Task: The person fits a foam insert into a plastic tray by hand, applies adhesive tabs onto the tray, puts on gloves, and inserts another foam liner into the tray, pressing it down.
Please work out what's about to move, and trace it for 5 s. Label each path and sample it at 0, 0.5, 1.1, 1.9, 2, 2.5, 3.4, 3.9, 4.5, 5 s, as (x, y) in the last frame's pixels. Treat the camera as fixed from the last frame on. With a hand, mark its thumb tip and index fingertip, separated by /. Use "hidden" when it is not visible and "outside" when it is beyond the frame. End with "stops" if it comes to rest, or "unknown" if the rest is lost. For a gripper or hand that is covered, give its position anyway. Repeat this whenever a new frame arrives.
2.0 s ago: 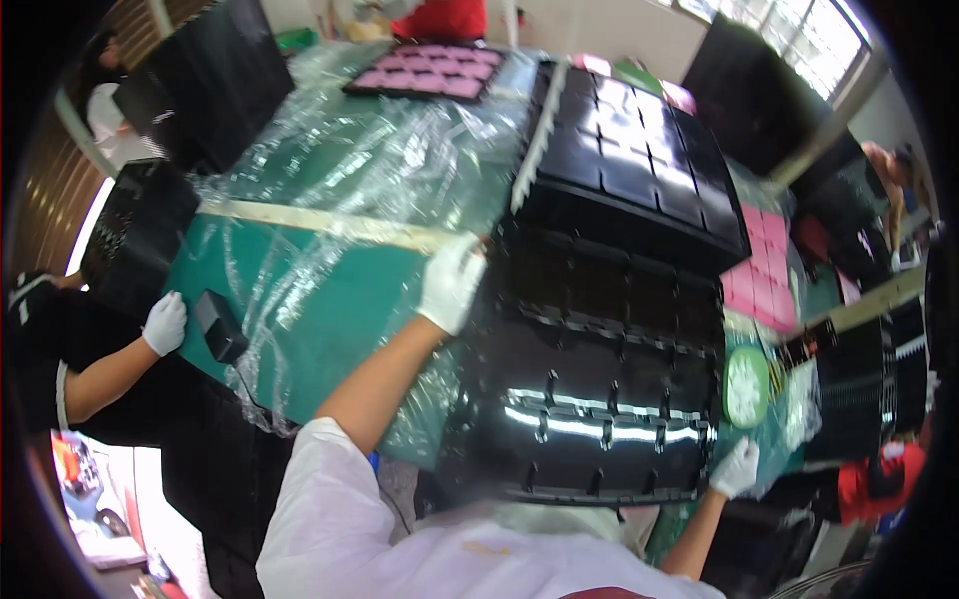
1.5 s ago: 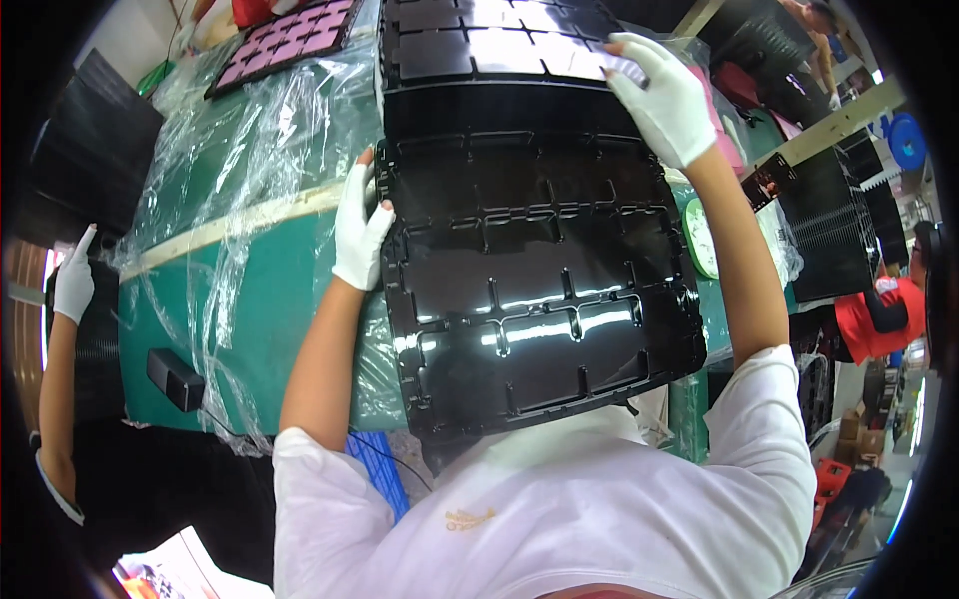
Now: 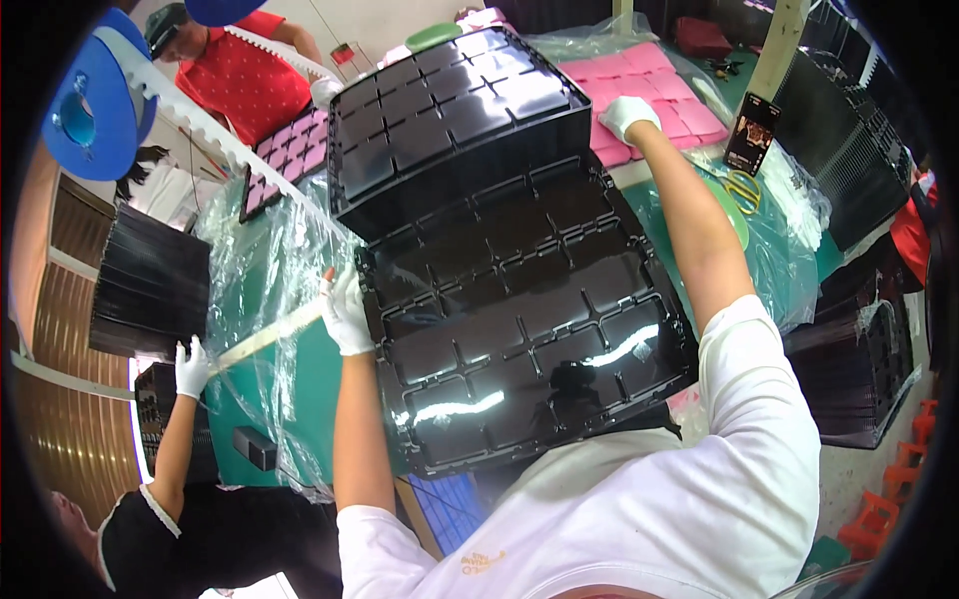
pink foam liner with cross-shaped cutouts: (637, 99) (643, 96) (634, 78) (690, 586) (695, 582) (802, 502) (748, 543) (676, 592) outside hidden
left hand: (318, 291)/(327, 267) (323, 287)/(332, 265) (362, 279)/(375, 280) (616, 269)/(593, 180) (514, 353)/(557, 324) (599, 432)/(692, 291) (621, 495)/(558, 283) (508, 571)/(533, 305) (388, 453)/(506, 277) (521, 437)/(455, 328)
right hand: (604, 116)/(614, 115) (611, 100)/(621, 103) (662, 21)/(659, 16) (785, 248)/(781, 221) (805, 247)/(799, 211) (800, 399)/(834, 391) (832, 369)/(836, 334) (576, 528)/(599, 515) (568, 466)/(563, 440) (910, 171)/(887, 143)

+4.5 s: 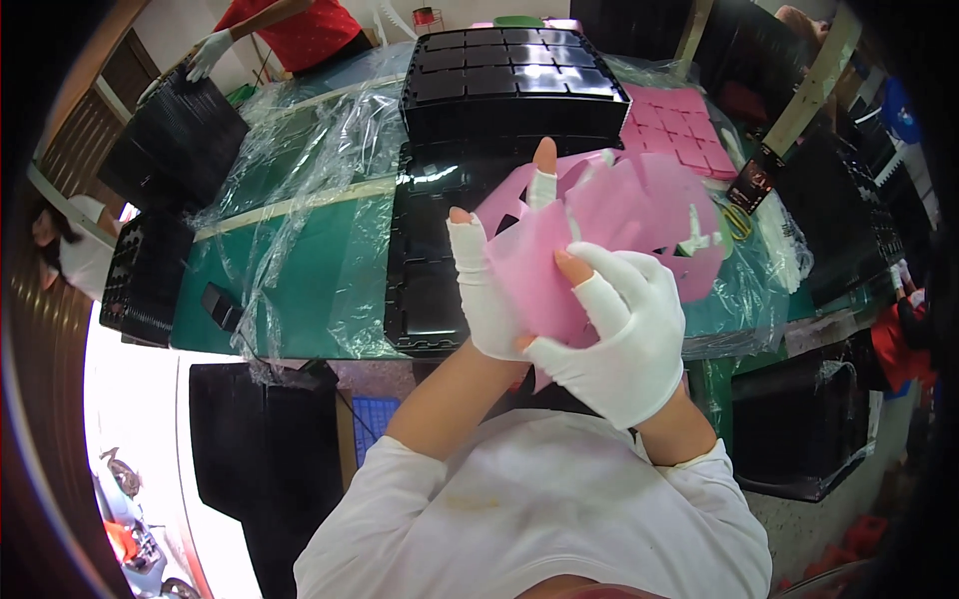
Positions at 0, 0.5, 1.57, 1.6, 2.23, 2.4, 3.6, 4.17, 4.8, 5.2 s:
pink foam liner with cross-shaped cutouts: (607, 232) (748, 204) (734, 226) (746, 224) (670, 217) (640, 180) (551, 143) (572, 185) (556, 222) (565, 223)
left hand: (431, 209)/(551, 151) (533, 261)/(493, 188) (569, 322)/(563, 306) (600, 365)/(594, 338) (674, 218)/(622, 155) (624, 202)/(580, 122) (370, 125)/(392, 109) (412, 123)/(409, 113) (413, 192)/(435, 180) (439, 223)/(446, 218)
right hand: (555, 331)/(569, 267) (827, 113)/(801, 89) (805, 252)/(808, 241) (809, 262)/(818, 252) (646, 298)/(648, 265) (613, 271)/(627, 259) (626, 207)/(616, 174) (645, 164)/(645, 158) (625, 185)/(627, 186) (644, 206)/(643, 206)

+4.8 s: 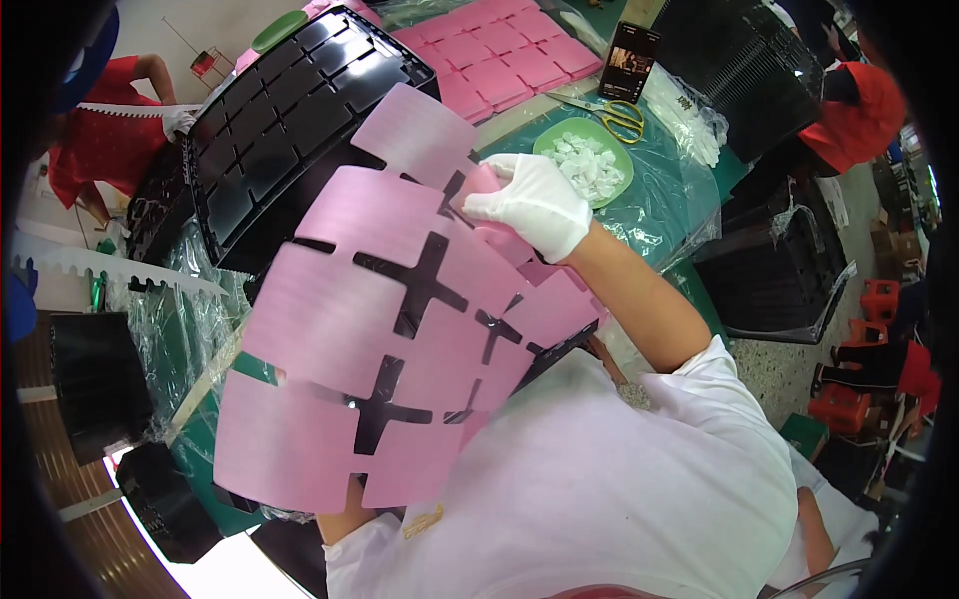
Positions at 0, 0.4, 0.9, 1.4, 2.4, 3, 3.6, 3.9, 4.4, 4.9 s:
pink foam liner with cross-shaped cutouts: (420, 322) (429, 301) (430, 313) (416, 288) (399, 301) (329, 385) (400, 300) (403, 304) (387, 319) (392, 329)
left hand: (287, 436)/(288, 338) (325, 411)/(325, 355) (292, 404)/(296, 391) (327, 392)/(327, 395) (306, 392)/(298, 393) (213, 466)/(217, 453) (304, 358)/(307, 367) (320, 364)/(317, 368) (281, 396)/(292, 391) (288, 410)/(291, 421)
right hand: (469, 209)/(473, 195) (504, 211)/(503, 204) (490, 215)/(487, 205) (486, 211)/(482, 210) (518, 230)/(522, 217) (620, 245)/(590, 205) (496, 226)/(516, 228) (505, 227)/(520, 230) (525, 219)/(538, 222) (541, 224)/(551, 228)

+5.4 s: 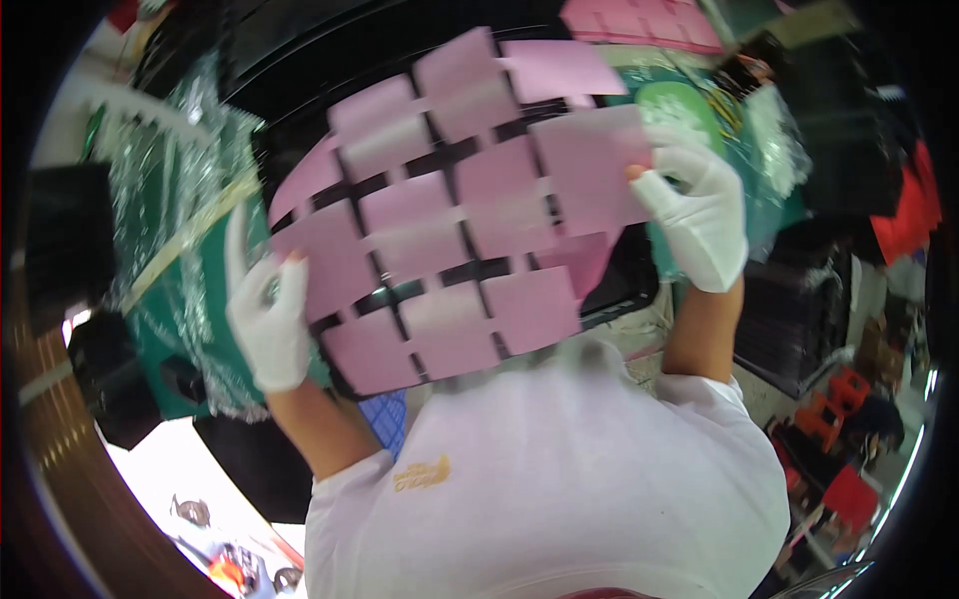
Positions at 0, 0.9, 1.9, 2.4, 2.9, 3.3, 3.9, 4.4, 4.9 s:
pink foam liner with cross-shaped cutouts: (457, 217) (518, 292) (444, 200) (447, 200) (446, 201) (447, 201) (441, 196) stops
left hand: (295, 258)/(297, 261) (230, 417)/(243, 400) (306, 247)/(302, 264) (312, 254)/(303, 266) (318, 265)/(310, 276) (316, 267)/(311, 276) (350, 278)/(308, 214) (492, 334)/(486, 230) (486, 345)/(483, 236)
right hand: (628, 171)/(633, 165) (729, 299)/(732, 294) (593, 161)/(607, 167) (592, 161)/(608, 158) (599, 158)/(609, 157) (597, 163)/(608, 161) (621, 141)/(631, 121) (595, 294)/(556, 198) (618, 308)/(576, 203)

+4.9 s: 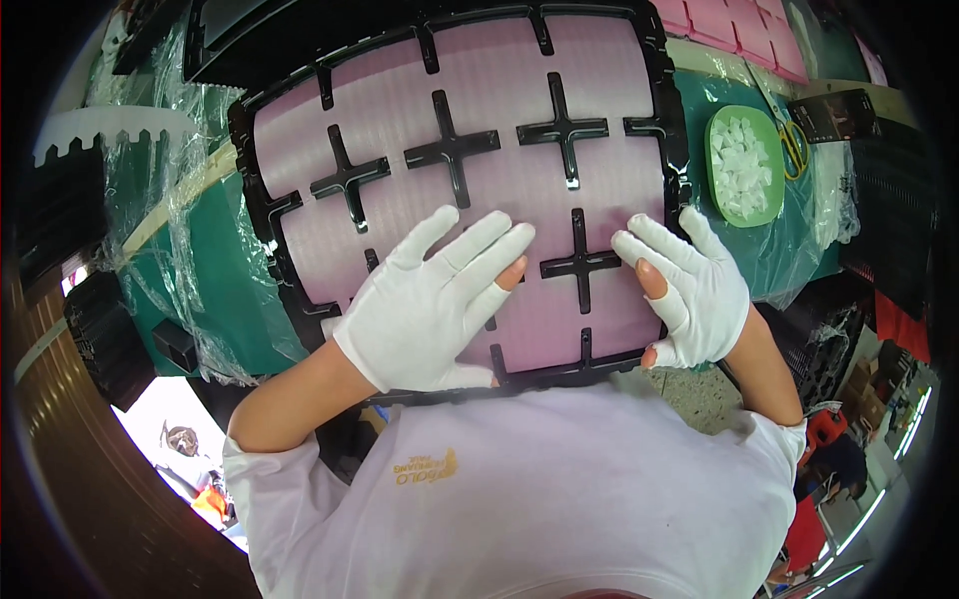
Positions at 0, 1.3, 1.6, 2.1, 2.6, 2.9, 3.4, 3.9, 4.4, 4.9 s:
left hand: (490, 378)/(506, 261) (483, 421)/(520, 338) (487, 422)/(521, 334) (465, 426)/(520, 348) (489, 415)/(542, 330) (487, 406)/(542, 327) (477, 304)/(506, 153) (479, 232)/(519, 66) (484, 225)/(504, 62) (481, 228)/(509, 63)
right hand: (635, 369)/(624, 254) (645, 388)/(619, 322) (642, 381)/(611, 312) (647, 415)/(610, 343) (646, 398)/(612, 319) (647, 392)/(620, 309) (651, 318)/(613, 212) (653, 269)/(606, 151) (652, 234)/(600, 97) (633, 160)/(597, 20)

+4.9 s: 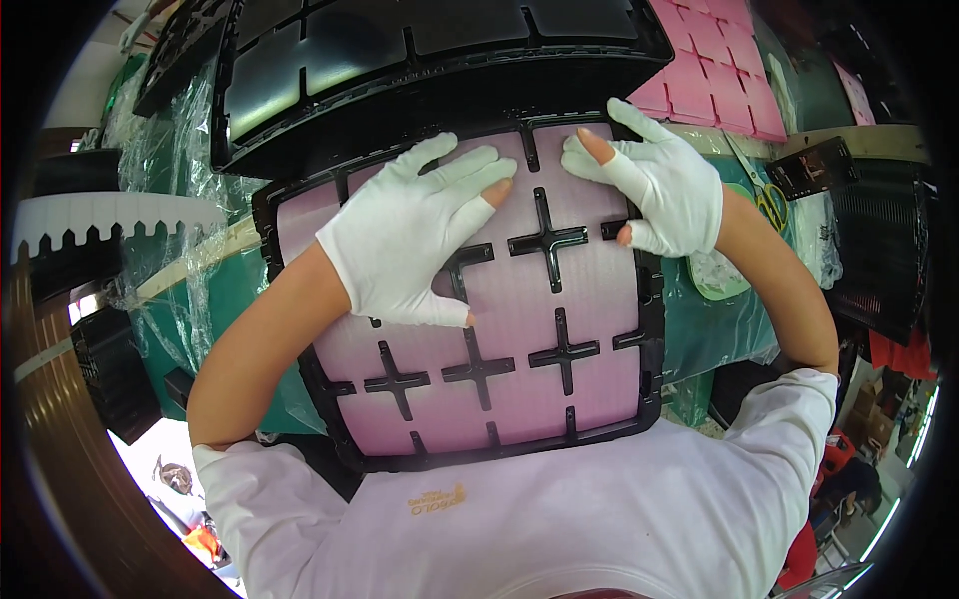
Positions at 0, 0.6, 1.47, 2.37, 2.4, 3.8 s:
left hand: (480, 323)/(504, 172) (383, 379)/(352, 267) (357, 354)/(332, 228) (375, 437)/(359, 339) (377, 446)/(362, 348) (378, 470)/(387, 397)
right hand: (612, 256)/(580, 132) (495, 328)/(398, 237) (475, 309)/(385, 194) (490, 437)/(413, 345) (489, 446)/(415, 352) (500, 489)/(441, 403)

